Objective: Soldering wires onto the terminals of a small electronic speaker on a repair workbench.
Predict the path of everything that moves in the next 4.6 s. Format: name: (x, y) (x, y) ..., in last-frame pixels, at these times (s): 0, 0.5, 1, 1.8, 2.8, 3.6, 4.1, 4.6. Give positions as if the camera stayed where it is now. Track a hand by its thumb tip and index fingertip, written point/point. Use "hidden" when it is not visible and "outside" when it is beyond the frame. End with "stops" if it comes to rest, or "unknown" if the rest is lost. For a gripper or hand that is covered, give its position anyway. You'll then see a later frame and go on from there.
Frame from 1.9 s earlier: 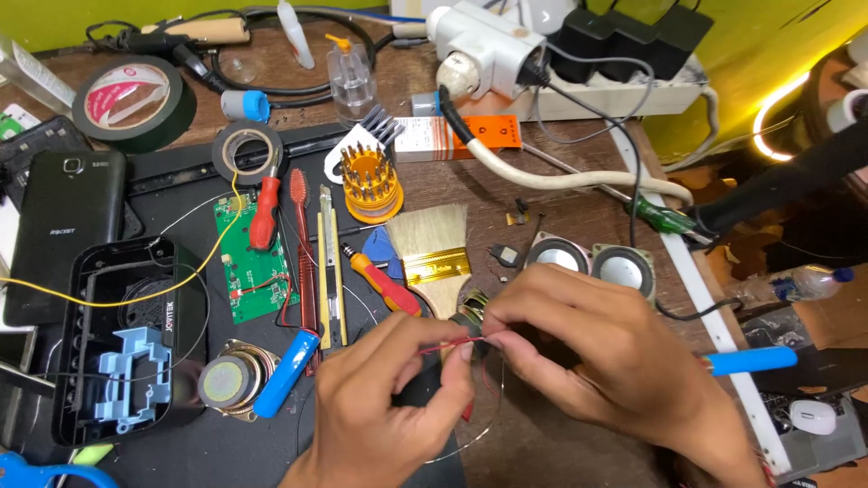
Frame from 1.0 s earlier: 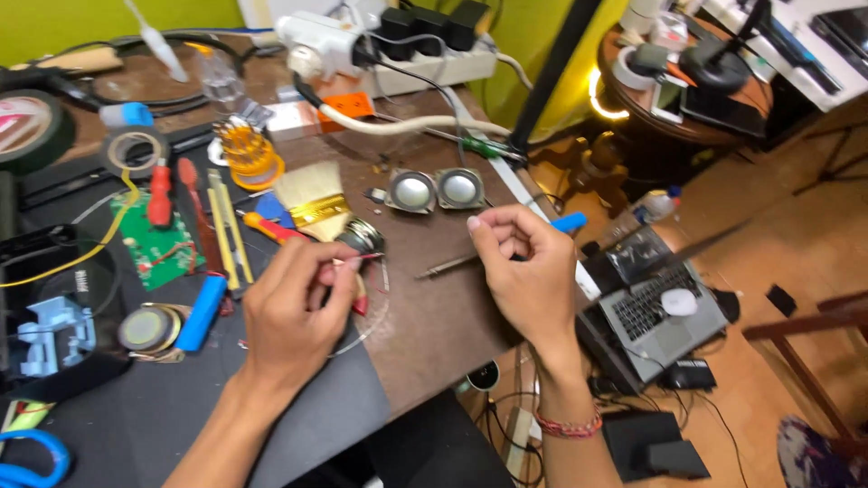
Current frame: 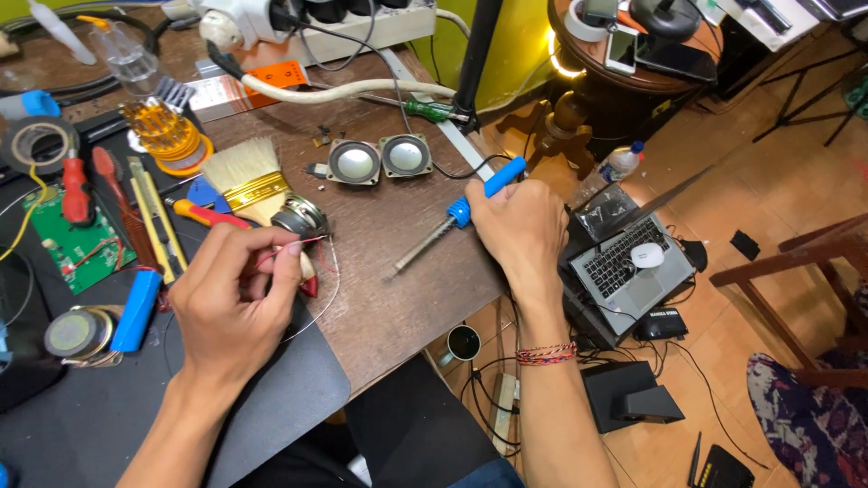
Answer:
blue-handled soldering iron: (462, 210) (463, 184) (452, 195) (452, 198) (463, 210) (477, 220) stops
red wire with white connector: (287, 245) (244, 236) (234, 232) (235, 235) (240, 233) (249, 236) stops
left hand: (286, 240)/(289, 241) (255, 222)/(256, 225) (244, 215)/(245, 216) (256, 210)/(247, 228) (254, 209)/(249, 215) (264, 210)/(255, 217) stops
right hand: (478, 188)/(498, 229) (475, 151)/(468, 183) (464, 187)/(473, 209) (470, 188)/(473, 200) (487, 204)/(480, 204) (496, 225)/(504, 210) stops

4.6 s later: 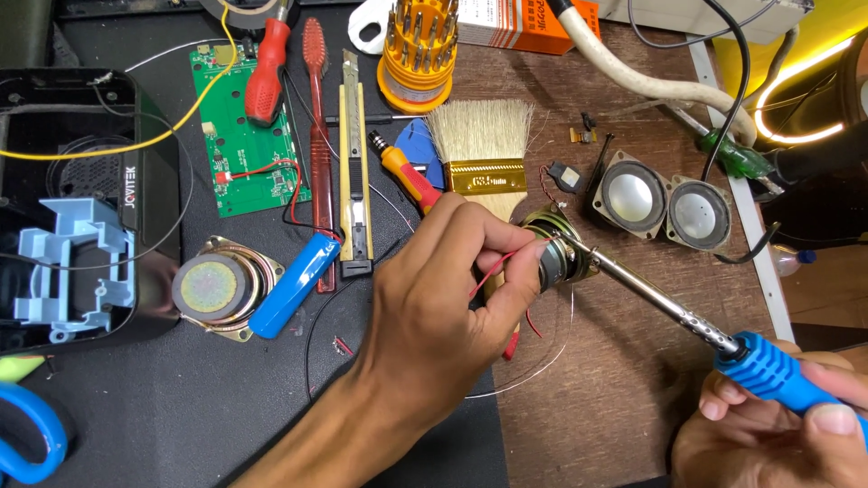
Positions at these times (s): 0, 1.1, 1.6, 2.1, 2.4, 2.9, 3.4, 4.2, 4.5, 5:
blue-handled soldering iron: (755, 363) (750, 379) (746, 386) (756, 399) (757, 400) (747, 403) (768, 391) (754, 383) stops
left hand: (528, 241)/(517, 254) (523, 240)/(513, 256) (523, 239)/(512, 256) (523, 240)/(511, 260) (524, 242)/(512, 262) (520, 244)/(508, 264) stops
right hand: (834, 412)/(815, 379) (827, 408)/(789, 387) (810, 409)/(768, 430) (743, 375)/(739, 371) (773, 355)/(780, 358) (812, 408)/(789, 422) (826, 416)/(769, 435) (833, 458)/(811, 406) (831, 460)/(810, 409) (828, 459)/(807, 413)

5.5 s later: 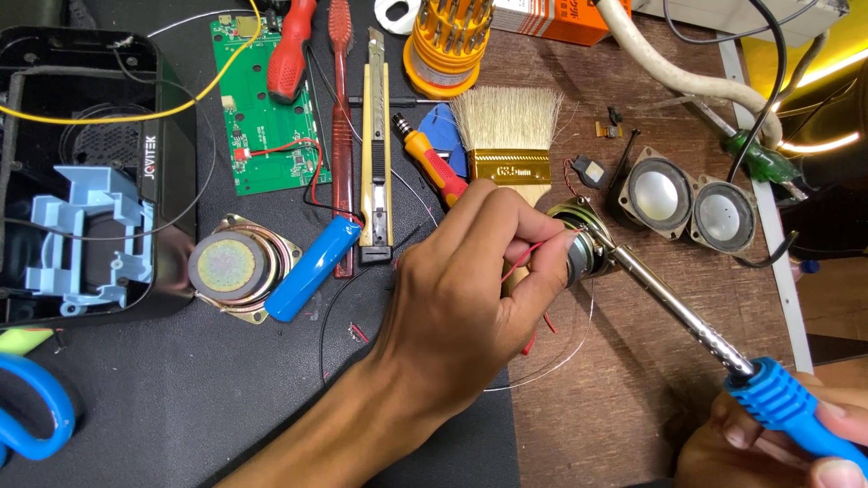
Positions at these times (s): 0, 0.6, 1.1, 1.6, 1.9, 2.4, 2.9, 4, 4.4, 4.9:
red wire with white connector: (518, 262) (521, 264) (520, 264) (519, 264) (517, 263) (517, 263) (518, 265) (487, 216) (476, 195) (549, 193)
left hand: (553, 232)/(537, 252) (554, 236)/(538, 257) (549, 236)/(537, 256) (554, 235)/(536, 255) (554, 233)/(537, 253) (554, 235)/(536, 255) (552, 236)/(536, 256) (551, 215)/(553, 212) (524, 188)/(558, 180) (520, 167)/(538, 178)
right hand: (847, 448)/(811, 411) (820, 428)/(802, 417) (862, 461)/(818, 410) (860, 469)/(830, 416) (860, 464)/(825, 412) (859, 464)/(829, 415) (861, 467)/(828, 413) (858, 463)/(826, 407) stops

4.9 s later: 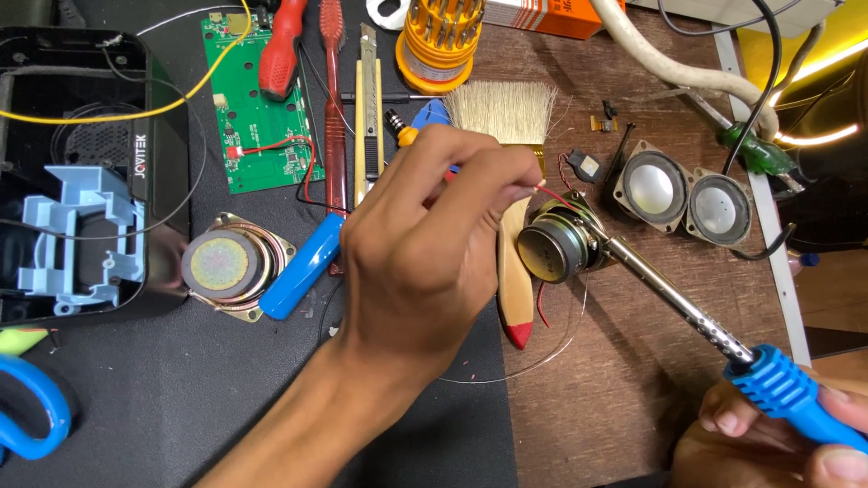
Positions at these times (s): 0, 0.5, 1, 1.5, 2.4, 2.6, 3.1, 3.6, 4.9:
left hand: (511, 163)/(528, 173) (483, 170)/(534, 193) (492, 163)/(532, 181) (493, 164)/(530, 181) (490, 162)/(528, 180) (490, 161)/(531, 184) (496, 162)/(528, 176) (490, 164)/(532, 183) (507, 166)/(532, 184)

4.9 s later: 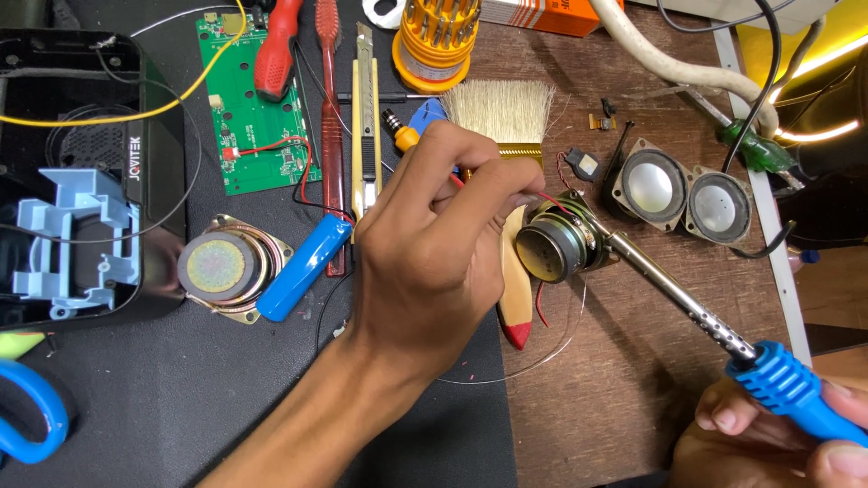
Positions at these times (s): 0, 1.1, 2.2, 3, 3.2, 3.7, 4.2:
blue-handled soldering iron: (770, 375) (767, 371) (778, 364) (762, 371) (755, 366) (760, 364) (788, 370)
red wire with white connector: (534, 192) (489, 179) (517, 210) (536, 208) (508, 207) (495, 210) (520, 314)
left hand: (505, 167)/(530, 184) (501, 172)/(514, 171) (495, 179)/(503, 192) (514, 191)/(522, 201) (521, 200)/(525, 206) (541, 207)/(547, 210) (634, 339)/(588, 349)
right hand: (856, 444)/(816, 395) (862, 435)/(815, 388) (856, 426)/(834, 395) (850, 442)/(819, 390) (824, 438)/(814, 384) (836, 425)/(811, 383) outside/(834, 390)

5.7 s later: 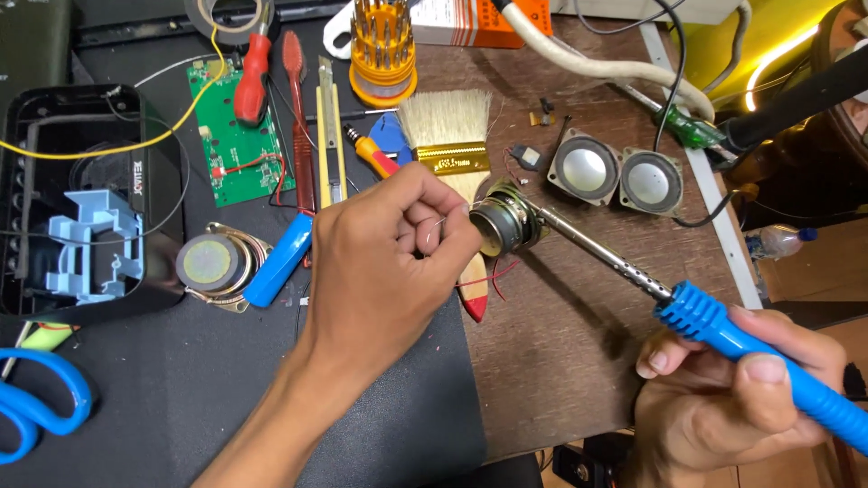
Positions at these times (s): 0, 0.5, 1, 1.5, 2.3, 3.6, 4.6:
thin silver solder wire: (437, 228) (434, 221) (464, 201) (465, 201) (467, 203) (474, 201) (485, 203)

